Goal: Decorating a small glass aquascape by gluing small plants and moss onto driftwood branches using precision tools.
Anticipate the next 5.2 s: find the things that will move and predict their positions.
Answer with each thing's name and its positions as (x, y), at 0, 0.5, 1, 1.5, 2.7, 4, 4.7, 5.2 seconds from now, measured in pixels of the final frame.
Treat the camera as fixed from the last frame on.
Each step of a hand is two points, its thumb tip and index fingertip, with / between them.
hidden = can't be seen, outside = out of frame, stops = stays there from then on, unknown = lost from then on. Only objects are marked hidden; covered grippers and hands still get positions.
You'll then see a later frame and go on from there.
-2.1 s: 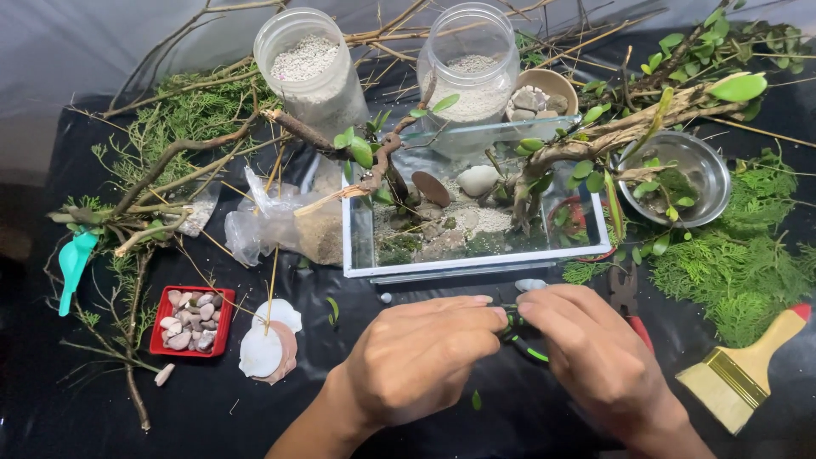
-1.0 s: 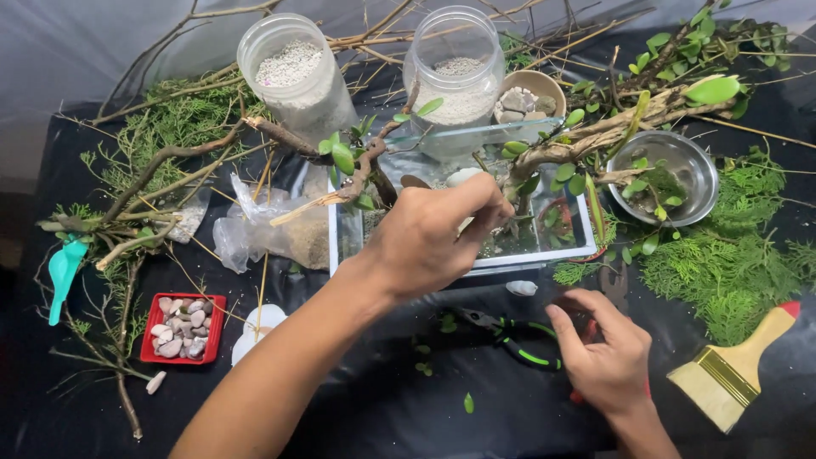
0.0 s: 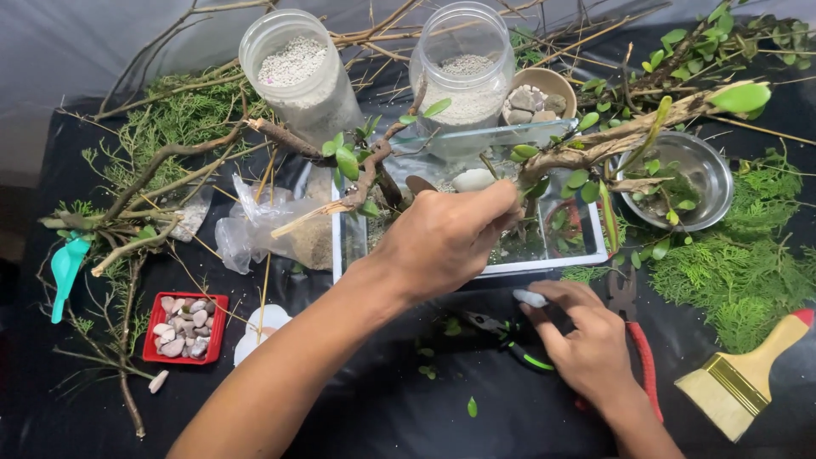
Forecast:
small white glue bottle: (529, 298) (628, 274) (638, 228) (636, 232) (629, 269) (591, 213) (581, 215) (579, 211)
left hand: (490, 216)/(499, 223) (481, 214)/(498, 224) (476, 216)/(494, 225) (475, 218)/(495, 223) (482, 214)/(495, 222) (466, 219)/(485, 242) (486, 232)/(497, 244) (485, 231)/(498, 246)
right hand: (530, 308)/(533, 292) (623, 278)/(626, 257) (627, 246)/(630, 211) (631, 256)/(634, 224) (627, 295)/(637, 265) (602, 223)/(612, 218) (593, 216)/(616, 233) (589, 213)/(638, 242)

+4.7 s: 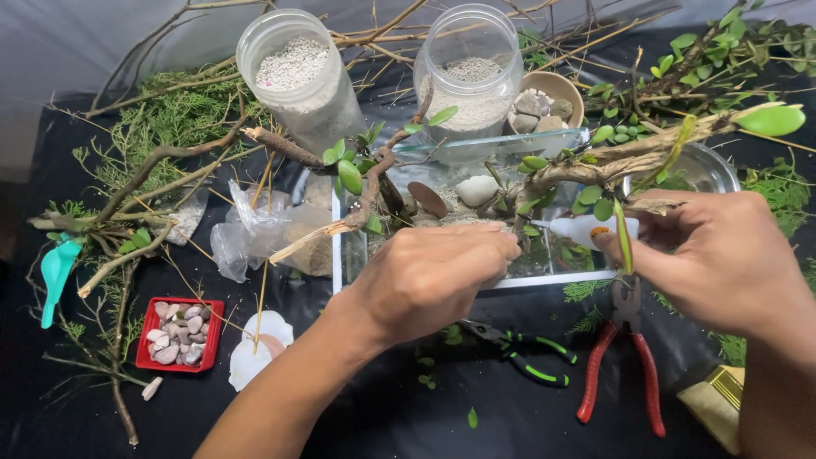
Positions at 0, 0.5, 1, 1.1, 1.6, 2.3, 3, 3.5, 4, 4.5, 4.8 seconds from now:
small white glue bottle: (589, 229) (586, 226) (583, 225) (582, 225) (584, 226) (582, 226) (621, 226) (652, 248) (651, 258) (646, 273) (647, 271)
left hand: (493, 252)/(504, 263) (492, 250)/(505, 266) (491, 251)/(503, 265) (490, 251)/(503, 264) (488, 250)/(501, 269) (489, 249)/(495, 271) (466, 237)/(482, 273) (463, 236)/(490, 251) (471, 217)/(503, 236) (476, 222)/(510, 236) (487, 226)/(524, 238)
right hand: (601, 231)/(624, 248) (597, 228)/(647, 259) (592, 229)/(664, 259) (591, 233)/(656, 258) (596, 238)/(655, 262) (591, 238)/(668, 269) (632, 235)/(642, 232) (661, 252)/(662, 236) (658, 264)/(659, 249) (649, 281)/(647, 263) (649, 280)/(648, 262)

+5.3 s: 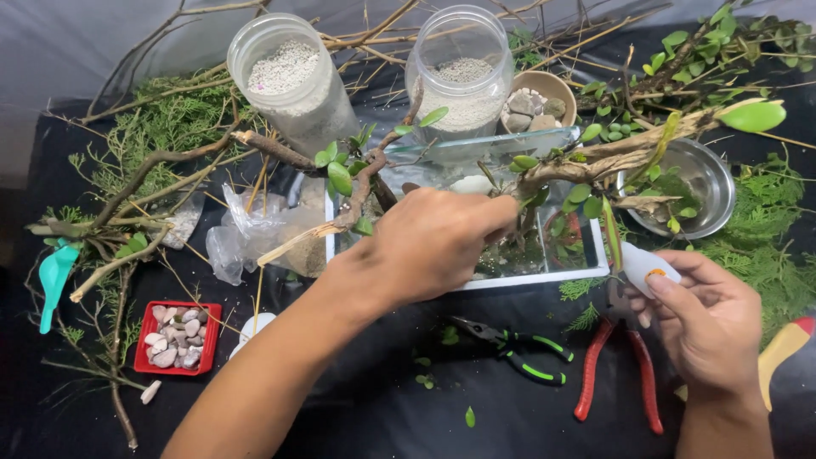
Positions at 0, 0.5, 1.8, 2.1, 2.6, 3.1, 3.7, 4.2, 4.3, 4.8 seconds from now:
small white glue bottle: (646, 269) (649, 285) (656, 292) (650, 294) (639, 297) (639, 298) (593, 320) (567, 330) stops
left hand: (452, 227)/(483, 234) (458, 227)/(481, 232) (452, 215)/(469, 226) (461, 212)/(469, 220) (438, 228)/(468, 230) (433, 225)/(473, 223) (457, 230)/(451, 243) (479, 217)/(464, 225) (484, 215)/(461, 226) (479, 208)/(470, 214)
right hand: (650, 281)/(650, 261) (650, 291)/(649, 270) (655, 296)/(657, 277) (652, 299)/(651, 281) (640, 298)/(639, 282) (640, 297)/(638, 283) (574, 336)/(588, 287) (549, 329)/(551, 317) stops

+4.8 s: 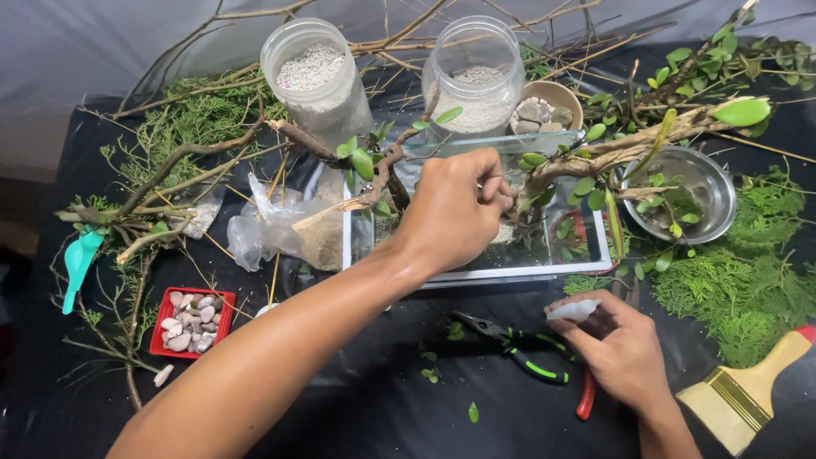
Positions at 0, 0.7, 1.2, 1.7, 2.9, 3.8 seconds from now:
small white glue bottle: (574, 311) (557, 298) stops
small leafy sprig: hidden hidden (523, 236) (533, 248) (554, 230) (554, 224)
left hand: (490, 202)/(481, 205) (491, 201)/(466, 206) (491, 221)/(450, 238) (498, 236)/(456, 251) (538, 275)/(512, 294) (489, 222)/(500, 247)
right hand: (554, 322)/(556, 313) (551, 324)/(572, 284) (604, 251)/(623, 238) (577, 249)/(595, 230) (576, 229)/(601, 235) (583, 220)/(607, 220)

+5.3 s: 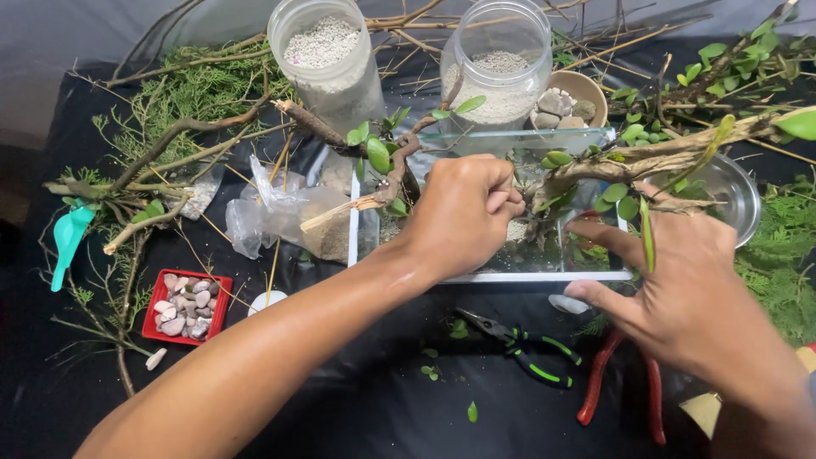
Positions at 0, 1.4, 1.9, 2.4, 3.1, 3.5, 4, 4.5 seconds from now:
right hand: (576, 290)/(576, 234) (561, 329)/(563, 232) (564, 326)/(561, 230) (566, 329)/(560, 231) (562, 324)/(558, 230) (562, 325)/(558, 233) (561, 328)/(550, 230) (630, 355)/(613, 252)

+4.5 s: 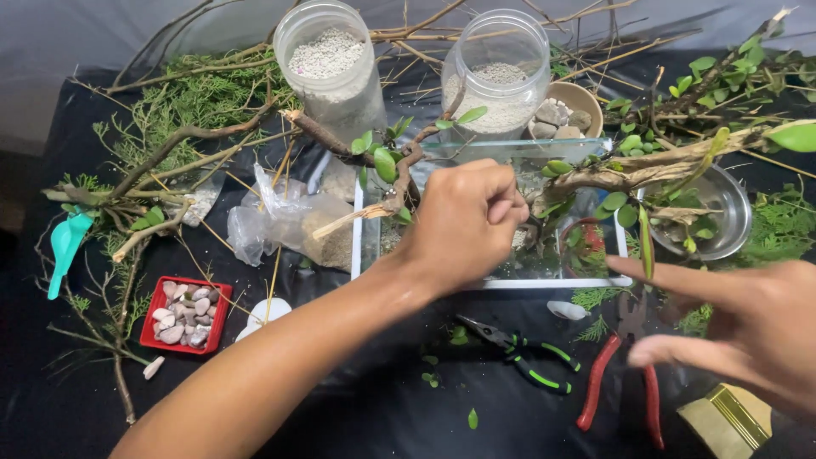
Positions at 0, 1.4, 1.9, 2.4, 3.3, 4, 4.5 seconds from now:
left hand: (506, 210)/(486, 227) (452, 248)/(475, 245) (451, 239)/(479, 239) (449, 235)/(484, 227) (456, 243)/(471, 256) (456, 237)/(491, 234) (461, 231)/(500, 236)
right hand: (630, 359)/(612, 257) (568, 341)/(583, 320) (565, 335)/(580, 323) (566, 338)/(585, 332) (555, 332)/(575, 336) (553, 330)/(574, 338) (551, 329)/(570, 321)

